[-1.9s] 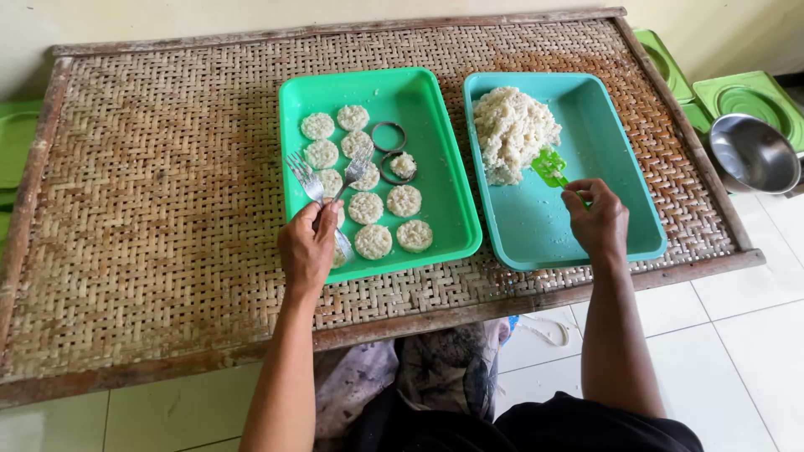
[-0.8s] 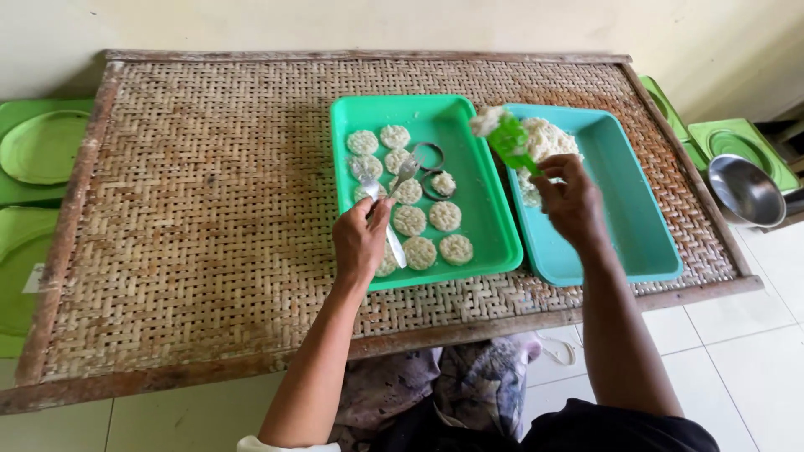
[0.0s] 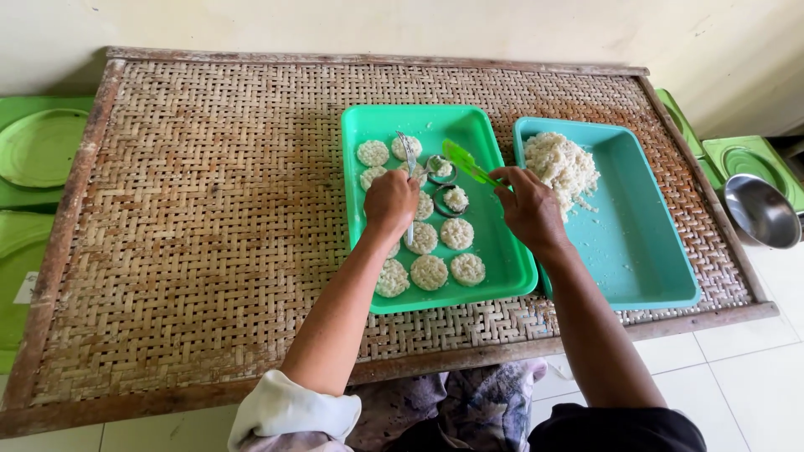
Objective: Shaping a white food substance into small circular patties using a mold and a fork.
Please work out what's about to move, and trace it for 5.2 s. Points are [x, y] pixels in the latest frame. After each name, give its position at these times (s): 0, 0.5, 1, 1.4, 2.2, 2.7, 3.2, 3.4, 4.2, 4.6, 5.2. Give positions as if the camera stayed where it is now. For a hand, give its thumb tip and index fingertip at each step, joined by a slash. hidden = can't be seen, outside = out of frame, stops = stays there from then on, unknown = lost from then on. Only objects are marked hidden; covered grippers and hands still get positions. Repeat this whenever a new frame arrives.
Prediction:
green plastic spatula: [477, 172] [598, 231] [601, 252] stops
metal fork: [410, 182] [431, 212] [437, 248] [432, 251] [519, 169] [520, 175] [508, 177] [504, 180] [514, 179] [511, 180] [503, 181]
metal fork: [420, 175] [430, 171] [434, 191] [427, 190] [434, 195] [433, 195] [428, 193] [430, 195] [433, 199] [432, 195] [426, 185]
left hand: [416, 184]/[412, 193] [421, 187]/[422, 190] [429, 202]/[434, 207] [421, 201]/[427, 208] [428, 204]/[431, 195] [418, 203]/[422, 196] [419, 199]/[421, 195] [423, 200]/[426, 196] [429, 203]/[430, 199] [427, 198]/[429, 195] [415, 192]/[418, 189]
right hand: [496, 191]/[492, 177] [613, 251]/[625, 246] [454, 237]/[449, 230] [447, 250]/[448, 240] [526, 167]/[538, 144] [530, 167]/[527, 162] [512, 175]/[506, 171] [505, 176]/[502, 174] [520, 175]/[514, 172] [515, 175]/[509, 172] [508, 178]/[505, 175]

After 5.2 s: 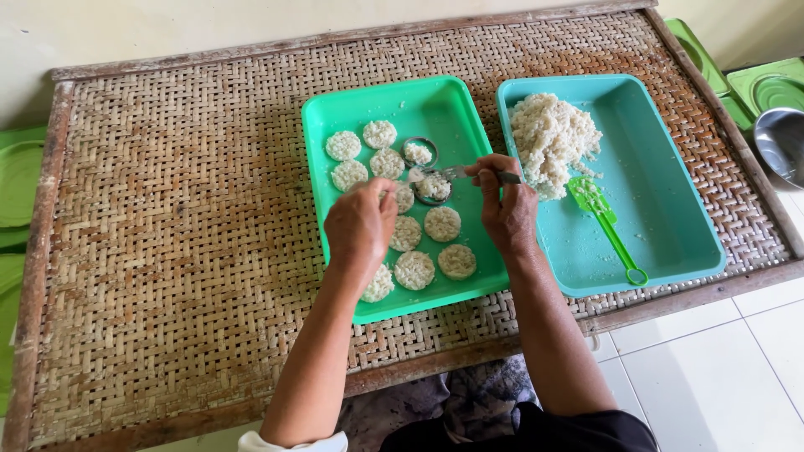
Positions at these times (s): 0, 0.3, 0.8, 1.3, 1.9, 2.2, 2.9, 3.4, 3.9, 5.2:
metal fork: [397, 186] [391, 194] [394, 195] [400, 195] [406, 209] [407, 211] [401, 210] [394, 202] [395, 199] [404, 203]
left hand: [385, 196]/[390, 191] [381, 205]/[382, 199] [387, 206]/[389, 202] [394, 203]/[396, 197] [401, 219]/[404, 210] [399, 222]/[401, 215] [392, 218]/[392, 211] [385, 213]/[385, 208] [386, 208]/[387, 203] [397, 212]/[398, 206]
right hand: [484, 169]/[481, 166] [476, 172]/[473, 170] [475, 173]/[471, 172] [471, 175]/[466, 172] [487, 174]/[480, 164] [494, 170]/[488, 161] [489, 174]/[481, 168] [484, 174]/[477, 170] [472, 176]/[464, 175] [494, 171]/[484, 168]

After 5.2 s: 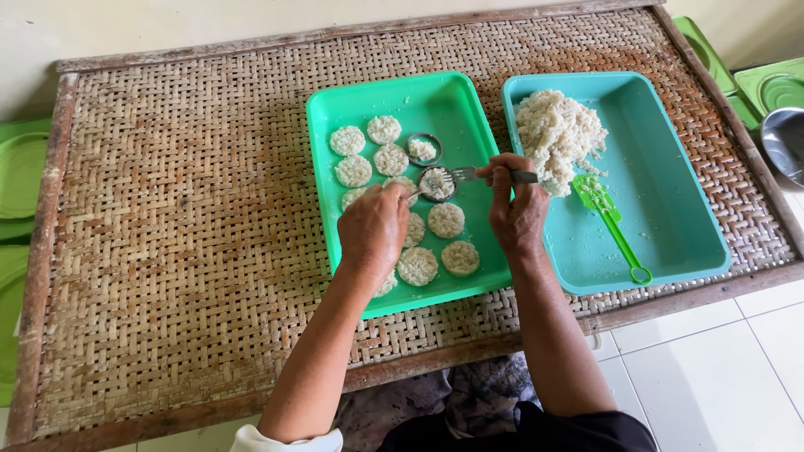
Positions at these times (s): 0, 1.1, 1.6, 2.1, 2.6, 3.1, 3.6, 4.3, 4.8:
metal fork: [490, 173] [491, 163] [457, 120] [467, 118] [482, 115] [470, 126] [465, 129] [467, 124] [461, 122]
metal fork: [410, 197] [391, 196] [385, 140] [397, 156] [404, 161] [394, 155] [389, 163] [385, 156] [382, 155]
left hand: [402, 206]/[403, 200] [382, 202]/[386, 198] [379, 159]/[382, 154] [388, 166]/[390, 162] [398, 169]/[399, 162] [385, 168]/[385, 163] [380, 171]/[381, 169] [379, 166]/[379, 163] [374, 168]/[373, 166]
right hand: [501, 165]/[491, 162] [498, 152]/[490, 145] [469, 106]/[468, 99] [475, 106]/[475, 101] [491, 102]/[490, 100] [479, 111]/[475, 108] stops

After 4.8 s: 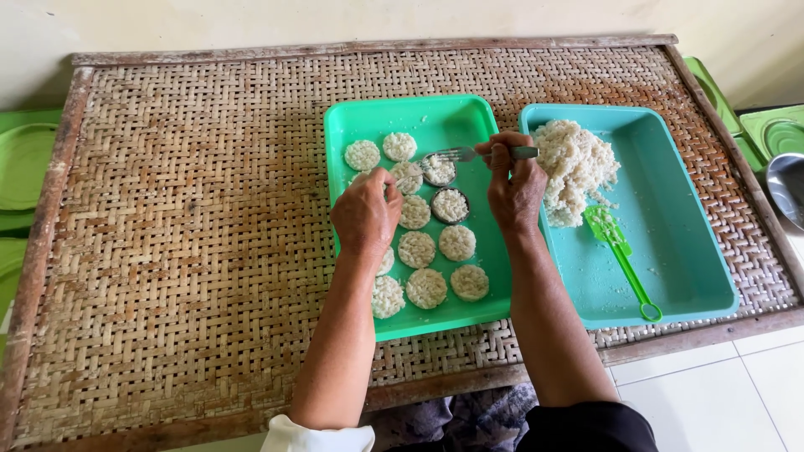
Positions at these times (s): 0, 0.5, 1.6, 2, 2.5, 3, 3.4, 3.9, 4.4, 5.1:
metal fork: [482, 153] [476, 157] [478, 155] [469, 155] [465, 152] [488, 157] [477, 160] [494, 144] [650, 236] [630, 218]
right hand: [498, 143]/[492, 143] [487, 147]/[481, 146] [489, 143]/[486, 143] [477, 145]/[476, 146] [475, 144]/[473, 145] [497, 144]/[492, 145] [486, 148]/[481, 148] [499, 135]/[495, 131] [662, 232]/[694, 211] [649, 213]/[657, 203]

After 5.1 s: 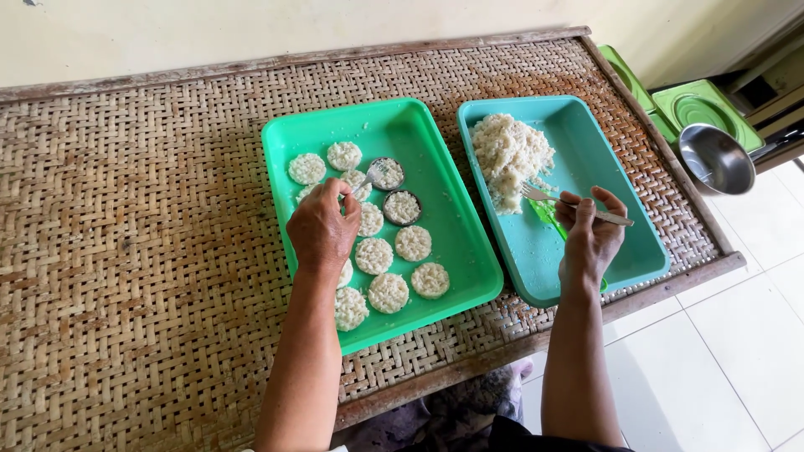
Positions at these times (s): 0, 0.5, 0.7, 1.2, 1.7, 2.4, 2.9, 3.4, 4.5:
metal fork: [575, 206] [594, 199] [536, 169] [432, 163] [414, 166] [445, 169] [455, 207] [502, 211] [570, 233]
metal fork: [358, 187] [351, 189] [348, 182] [354, 193] [353, 188] [363, 200] [369, 236] [384, 237] [380, 240]
left hand: [348, 199]/[344, 196] [345, 200]/[340, 197] [339, 198]/[334, 195] [344, 202]/[341, 201] [341, 198]/[337, 197] [351, 207]/[347, 210] [359, 243]/[357, 245] [369, 245]/[367, 245] [372, 252]/[369, 250]
right hand: [591, 200]/[598, 190] [617, 194]/[620, 185] [558, 161]/[565, 147] [438, 155]/[440, 143] [420, 161]/[421, 146] [453, 161]/[451, 151] [463, 199]/[460, 182] [503, 210]/[504, 186] [586, 223]/[582, 216]

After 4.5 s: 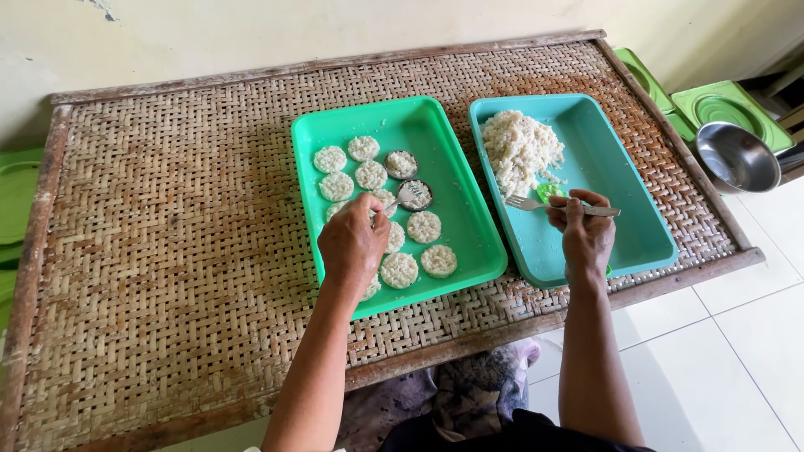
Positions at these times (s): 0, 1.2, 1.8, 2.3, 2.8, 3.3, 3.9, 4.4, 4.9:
metal fork: [563, 208] [492, 177] [454, 183] [464, 184] [447, 183] [453, 194] [463, 188] [459, 195] [447, 156]
metal fork: [387, 208] [372, 187] [379, 204] [380, 206] [375, 218] [374, 218] [376, 213] [376, 213] [360, 180]
left hand: [380, 218]/[377, 217] [363, 204]/[362, 202] [368, 212]/[369, 212] [369, 219]/[367, 219] [365, 229]/[363, 227] [362, 225]/[362, 226] [367, 221]/[364, 222] [366, 223]/[364, 223] [352, 190]/[351, 190]
right hand: [577, 199]/[574, 193] [509, 165]/[507, 158] [457, 179]/[455, 169] [473, 175]/[468, 172] [456, 176]/[452, 174] [461, 187]/[455, 184] [470, 181]/[465, 178] [468, 189]/[462, 186] [455, 149]/[451, 145]

